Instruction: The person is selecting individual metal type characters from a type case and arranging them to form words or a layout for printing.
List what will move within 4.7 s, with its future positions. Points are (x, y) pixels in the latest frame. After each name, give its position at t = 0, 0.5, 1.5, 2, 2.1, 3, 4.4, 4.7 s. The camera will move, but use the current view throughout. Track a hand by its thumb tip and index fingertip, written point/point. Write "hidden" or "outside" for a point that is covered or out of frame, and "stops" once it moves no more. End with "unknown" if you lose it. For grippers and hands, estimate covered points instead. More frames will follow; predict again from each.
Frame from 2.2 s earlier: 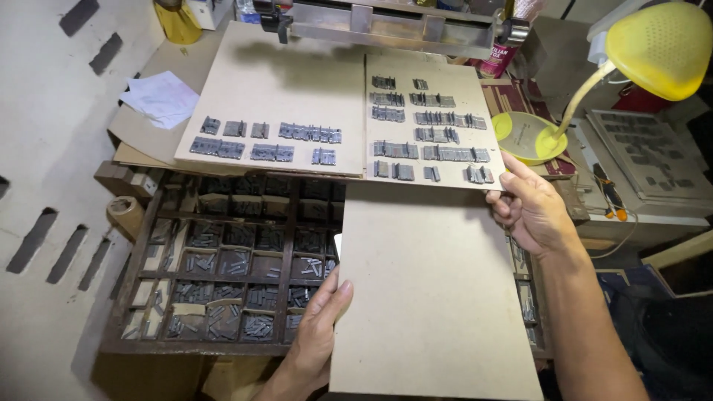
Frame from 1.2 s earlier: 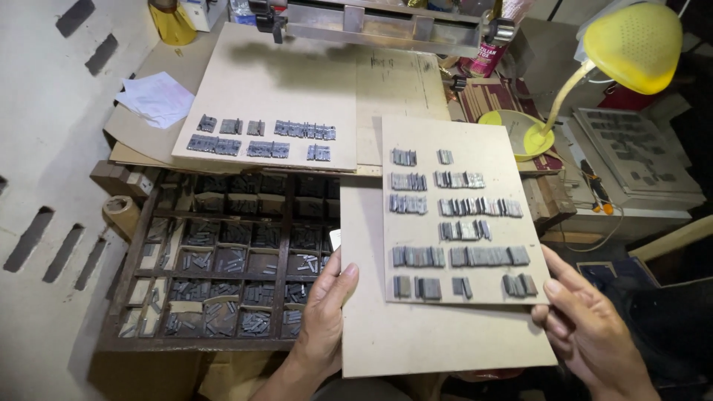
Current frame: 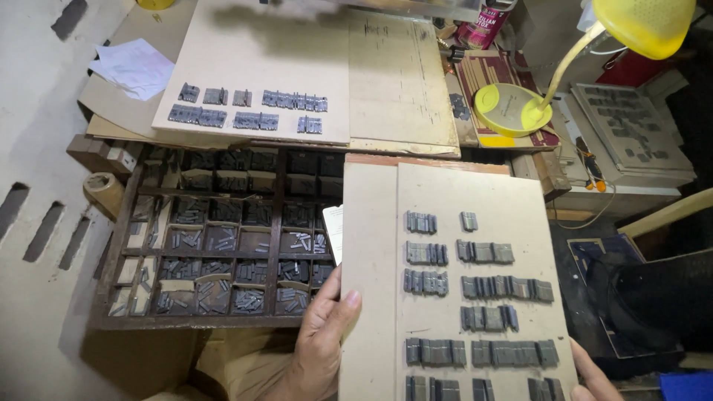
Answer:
small cardboard sheet with rows of metal type: (479, 285) (515, 273) (464, 141) (459, 124) (456, 118) (410, 88) (419, 88) (419, 88)
large blank cardboard board: (451, 284) (483, 271) (443, 139) (439, 124) (438, 116) (415, 94) (423, 97) (423, 97)
left hand: (356, 297)/(363, 256) (384, 268)/(401, 231) (358, 154)/(379, 158) (367, 187)/(379, 172) (369, 181)/(381, 166) (367, 169)/(373, 184) (386, 98)/(391, 111) (386, 95)/(390, 115)
right hand: (599, 365)/(579, 318) outside/(668, 274) (540, 213)/(539, 184) (535, 192)/(532, 163) (528, 182)/(529, 152) (480, 140)/(489, 119) (465, 107)/(451, 83) (463, 104)/(450, 82)

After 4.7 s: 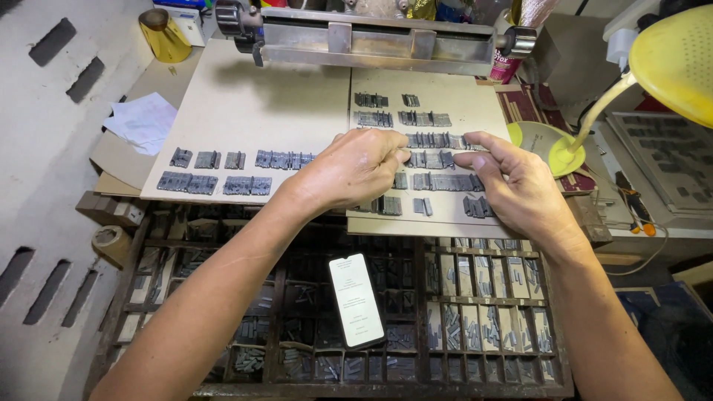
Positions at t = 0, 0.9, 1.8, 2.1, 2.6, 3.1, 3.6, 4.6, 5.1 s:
left hand: (391, 153)/(397, 172) (398, 157)/(414, 169) (421, 162)/(428, 160) (421, 161)/(421, 168) (415, 160)/(420, 168) (407, 159)/(420, 161) (409, 162)/(424, 162) (403, 157)/(417, 154) (412, 168)/(421, 175)
right hand: (480, 160)/(465, 134) (485, 160)/(469, 136) (474, 158)/(458, 134) (476, 159)/(459, 135) (484, 162)/(472, 131) (456, 168)/(455, 150) (469, 164)/(458, 150) (495, 163)/(491, 150) (464, 167)/(454, 140)

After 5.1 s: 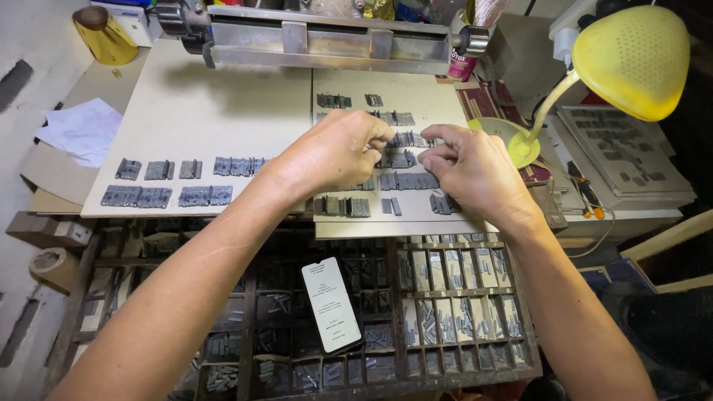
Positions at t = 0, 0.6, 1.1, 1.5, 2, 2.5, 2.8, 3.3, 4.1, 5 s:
left hand: (379, 170)/(389, 175) (372, 160)/(389, 157) (369, 163)/(386, 156) (363, 164)/(392, 151) (353, 347)/(330, 305) (340, 337)/(314, 282) (310, 327)/(303, 302) (329, 333)/(318, 298) (317, 331)/(304, 296) (313, 330)/(302, 296)
right hand: (430, 166)/(420, 139) (423, 167)/(407, 130) (431, 164)/(412, 131) (426, 169)/(408, 137) (424, 165)/(414, 127) (419, 174)/(414, 135) (426, 164)/(424, 119) (430, 161)/(429, 126) (417, 161)/(424, 135) (424, 168)/(419, 146)

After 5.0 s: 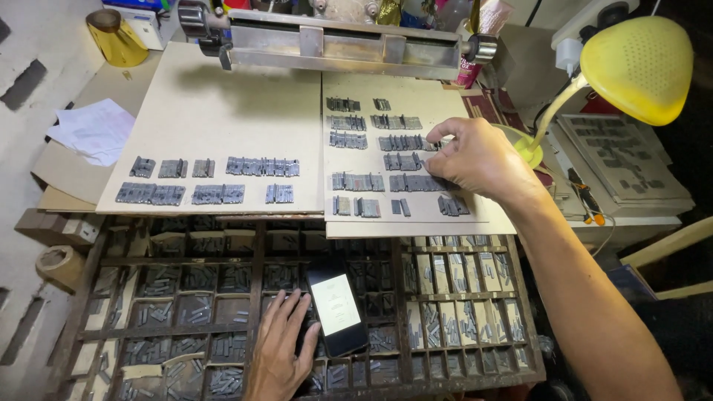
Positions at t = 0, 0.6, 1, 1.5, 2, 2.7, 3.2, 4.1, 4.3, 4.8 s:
small bunch of metal type pieces: hidden hidden hidden (452, 155) (429, 162) (433, 145) (423, 143) (448, 147) (461, 136) (423, 147)
left hand: (318, 330)/(307, 296) (316, 324)/(313, 301) (348, 281)/(368, 262) (441, 171)/(422, 177) (408, 151)/(393, 180) (400, 152)/(423, 153) (397, 154)/(418, 148) (410, 150)/(443, 143) (430, 137)/(459, 132) (400, 157)/(424, 147)
right hand: (431, 168)/(426, 147) (426, 169)/(424, 165) (440, 165)/(427, 122) (456, 173)/(444, 131) (457, 167)/(457, 156) (464, 156)/(455, 151) (451, 167)/(446, 158) (465, 136)/(455, 148) (475, 127)/(460, 139) (467, 166)/(463, 159)

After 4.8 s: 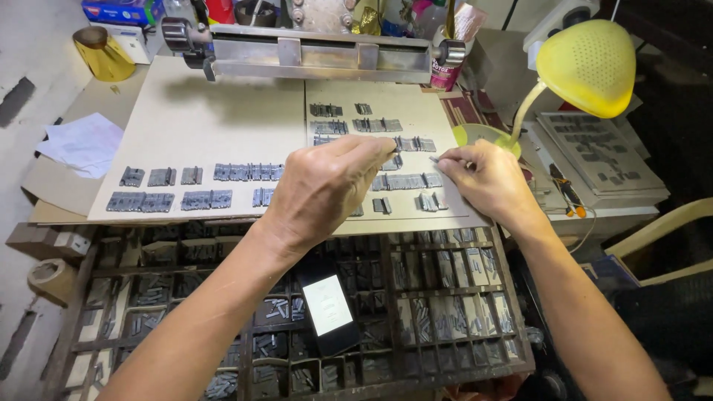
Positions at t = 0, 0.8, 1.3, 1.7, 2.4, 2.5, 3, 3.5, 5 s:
small bunch of metal type pieces: (397, 147) (405, 157) (408, 157) (407, 164) (408, 305) (409, 309) (402, 321) (401, 337) (269, 328)
left hand: (376, 156)/(398, 146) (387, 157)/(409, 149) (394, 164)/(410, 155) (398, 172)/(412, 158) (403, 312)/(411, 300) (403, 314)/(410, 301) (394, 325)/(401, 317) (394, 343)/(396, 329) (264, 340)/(272, 331)
right hand: (444, 164)/(441, 158) (416, 164)/(418, 142) (406, 168)/(403, 150) (406, 170)/(403, 159) (409, 308)/(406, 300) (407, 313)/(405, 304) (417, 323)/(414, 319) (407, 343)/(405, 334) (328, 307)/(320, 289)

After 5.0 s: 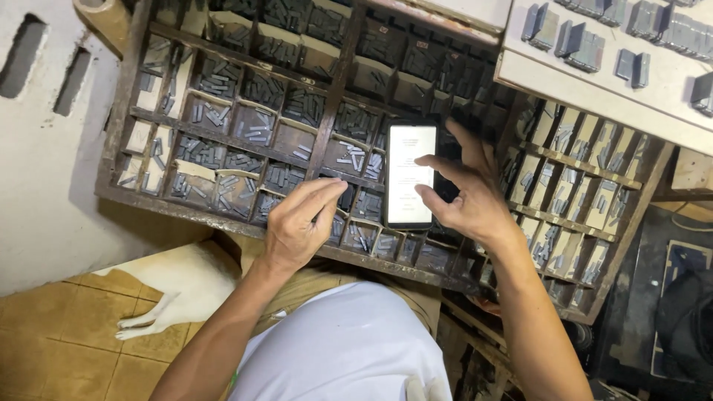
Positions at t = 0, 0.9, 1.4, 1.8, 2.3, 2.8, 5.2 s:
small bunch of metal type pieces: (344, 184) (340, 181) (414, 254) (425, 265) (469, 267) hidden hidden
left hand: (334, 193)/(347, 189) (334, 190)/(340, 180) (406, 261)/(415, 244) (411, 278)/(426, 262) (450, 294)/(467, 266) (542, 100)/(588, 63) unknown
right hand: (417, 186)/(417, 162) (426, 188)/(427, 154) (419, 269)/(417, 252) (420, 275)/(418, 268) (463, 276)/(453, 268) outside (694, 7)/outside

